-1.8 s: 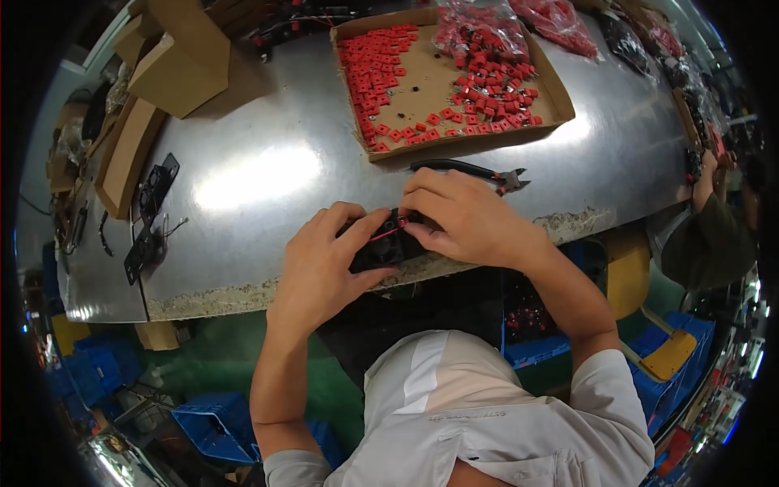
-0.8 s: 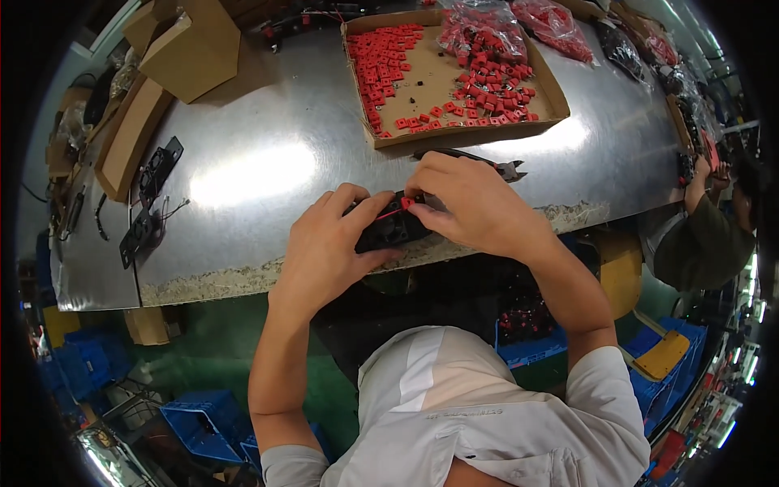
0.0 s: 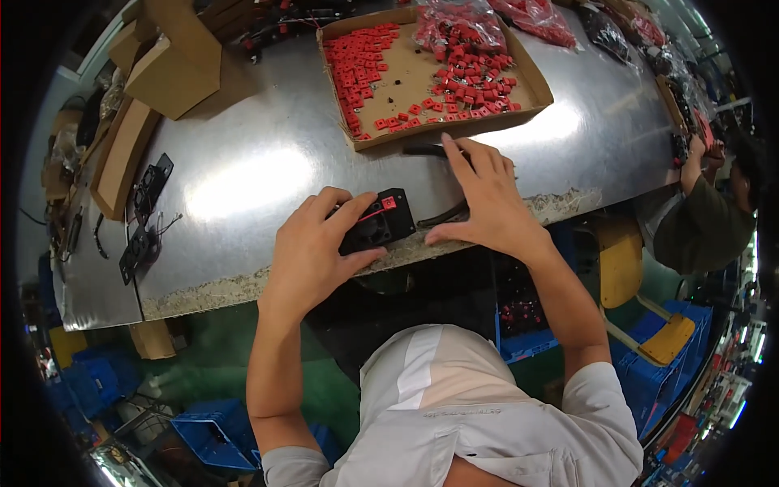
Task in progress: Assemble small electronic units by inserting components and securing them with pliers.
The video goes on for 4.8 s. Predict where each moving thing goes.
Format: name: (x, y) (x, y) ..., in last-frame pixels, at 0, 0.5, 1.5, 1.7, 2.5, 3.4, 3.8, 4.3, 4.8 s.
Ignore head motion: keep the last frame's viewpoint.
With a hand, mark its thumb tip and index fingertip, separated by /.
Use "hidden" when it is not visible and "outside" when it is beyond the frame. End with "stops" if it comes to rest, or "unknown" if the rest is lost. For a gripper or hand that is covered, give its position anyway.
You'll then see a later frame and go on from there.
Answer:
black-handled cutting pliers: (453, 183) (420, 295) (433, 167) (425, 166) (439, 172) (441, 180) (438, 176) (435, 188) (376, 245)
black dual-fan panel: (369, 224) (370, 223) (373, 223) (372, 222) (373, 223) (374, 225) (373, 225) (373, 224) (352, 226)
left hand: (371, 253)/(370, 196) (373, 250)/(370, 196) (375, 252)/(372, 197) (375, 252)/(372, 196) (375, 253)/(372, 196) (374, 252)/(371, 195) (374, 251)/(371, 196) (374, 250)/(368, 196) (351, 246)/(380, 205)
right hand: (431, 232)/(447, 141) (404, 326)/(399, 250) (530, 105)/(394, 141) (521, 101)/(389, 144) (552, 138)/(406, 119) (550, 159)/(411, 129) (552, 152)/(413, 121) (548, 170)/(412, 154) (430, 282)/(369, 282)

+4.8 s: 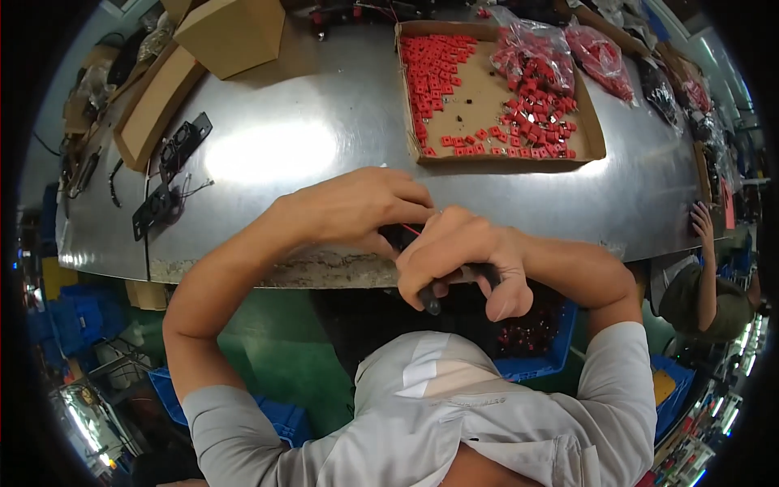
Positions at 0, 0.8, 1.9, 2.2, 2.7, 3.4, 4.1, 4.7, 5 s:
black-handled cutting pliers: (453, 278) (540, 230) (482, 187) (483, 173) (515, 206) (505, 188) (515, 230) (511, 219) (508, 221)
black dual-fan panel: (399, 234) (428, 239) (432, 246) (419, 235) (424, 236) (436, 245) (437, 239) stops
left hand: (393, 253)/(432, 219) (420, 265)/(425, 205) (429, 265)/(429, 209) (418, 266)/(423, 211) (420, 268)/(434, 213) (431, 267)/(432, 209) stops
right hand: (503, 327)/(424, 302) (648, 248)/(564, 194) (599, 195)/(466, 158) (585, 135)/(454, 161) (636, 211)/(473, 192) (626, 200)/(495, 134) (618, 287)/(521, 194) (621, 273)/(517, 177) (621, 270)/(503, 182)

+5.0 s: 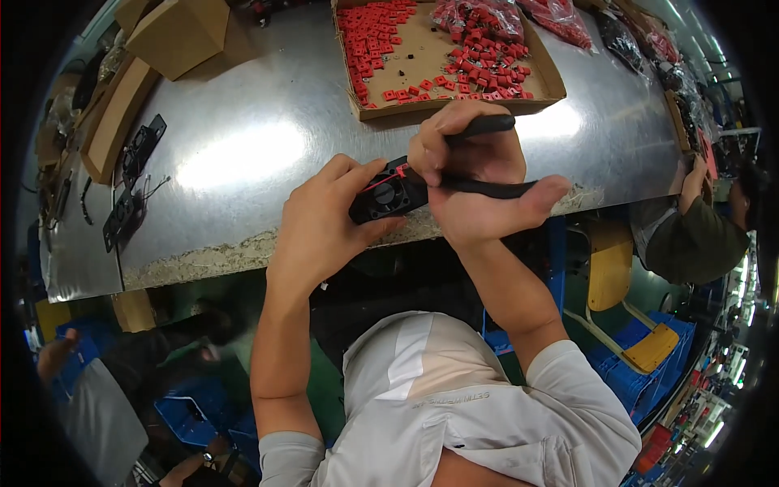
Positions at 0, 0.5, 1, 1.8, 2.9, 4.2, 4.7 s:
black-handled cutting pliers: (465, 168) (421, 122) (484, 150) (492, 142) stops
black dual-fan panel: (385, 195) (399, 199) (353, 197) (641, 130) (667, 122) stops
black dual-fan panel: (121, 218) (121, 218) (121, 218) (121, 218) (113, 231) (301, 204) (353, 204)
red connector socket: hidden hidden hidden hidden (463, 47) (451, 192) (385, 253)
small red square cap: (400, 170) (373, 167) (345, 164) hidden hidden hidden hidden
left hand: (393, 225)/(383, 166) (389, 227)/(382, 168) (350, 224)/(332, 164) (525, 268)/(531, 213) (144, 215)/(129, 173) (248, 185)/(306, 146) (380, 229)/(356, 172)
right hand: (598, 194)/(441, 115) (477, 52)/(385, 61) (423, 189)/(431, 123) (638, 138)/(644, 140) (468, 53)/(468, 42) (452, 208)/(453, 169) (413, 248)/(397, 234)

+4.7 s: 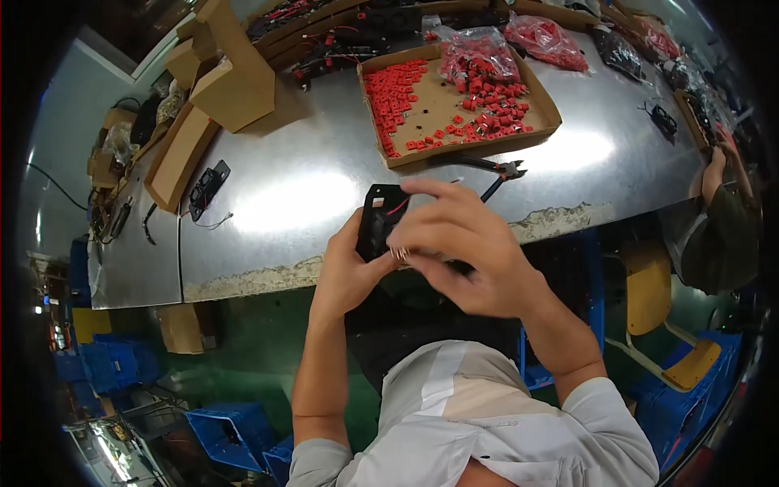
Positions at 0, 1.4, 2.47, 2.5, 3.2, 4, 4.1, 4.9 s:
black dual-fan panel: (382, 224) (359, 246) (399, 242) (400, 241) (386, 223) stops
red connector socket: (400, 253) (386, 221) (414, 226) (415, 224) (403, 207) stops
left hand: (409, 249)/(389, 205) (356, 265)/(366, 203) (414, 287)/(401, 218) (413, 287)/(401, 219) (402, 259)/(397, 201) (392, 257)/(400, 196) (393, 257)/(397, 191) (391, 251)/(394, 201)
right hand: (424, 253)/(406, 236) (392, 229)/(382, 212) (421, 236)/(424, 216) (420, 235)/(422, 216) (436, 185)/(430, 170) (413, 222)/(410, 207) (413, 222)/(410, 207) (426, 203)/(421, 184)

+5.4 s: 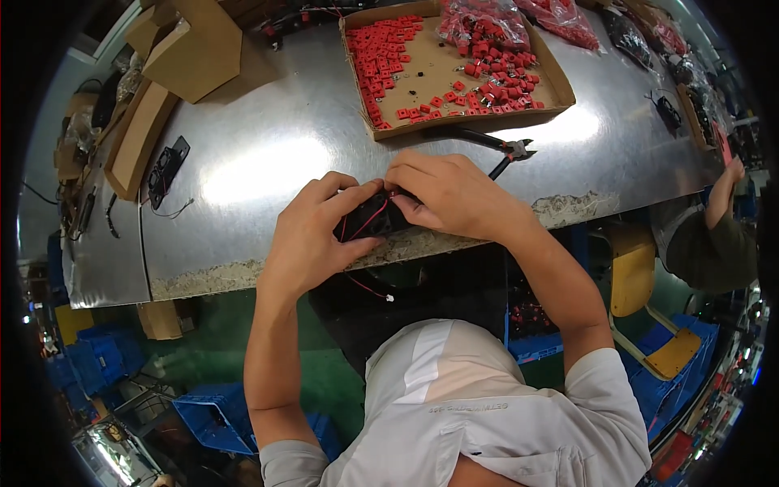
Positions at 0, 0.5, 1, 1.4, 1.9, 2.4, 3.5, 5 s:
black-handled cutting pliers: (502, 151) (502, 151) (502, 151) (502, 151) (502, 151) (502, 151) (502, 151) (443, 149)
small red square cap: hidden hidden hidden hidden (433, 100) (425, 166) (396, 191) (398, 192)
right hand: (401, 201)/(397, 184) (404, 202)/(401, 184) (407, 201)/(404, 185) (448, 151)/(443, 140) (445, 116)/(446, 107) (434, 177)/(427, 161) (407, 197)/(401, 181) (560, 94)/(417, 104)

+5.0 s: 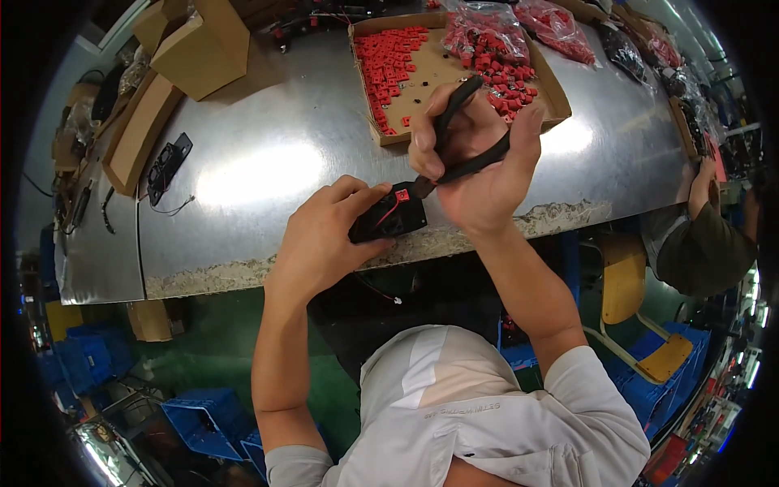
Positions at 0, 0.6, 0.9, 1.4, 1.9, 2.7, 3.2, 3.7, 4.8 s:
black-handled cutting pliers: (453, 152) (443, 154) (439, 158) (454, 164) (454, 170) (448, 177) (412, 224) (427, 127) (445, 158)
black dual-fan panel: (386, 214) (387, 214) (387, 214) (387, 215) (387, 214) (388, 214) (369, 206) (378, 198) (397, 214)
left hand: (382, 244)/(387, 188) (384, 245)/(387, 189) (384, 246)/(386, 190) (380, 244)/(383, 188) (386, 242)/(386, 189) (387, 243)/(386, 190) (363, 229)/(389, 182) (368, 225)/(394, 175) (397, 243)/(392, 187)
right hand: (561, 106)/(429, 110) (534, 106)/(413, 125) (520, 113)/(401, 131) (561, 143)/(432, 100) (560, 154)/(443, 114) (538, 161)/(424, 131) (460, 269)/(386, 237) (554, 110)/(371, 122) (538, 133)/(413, 111)

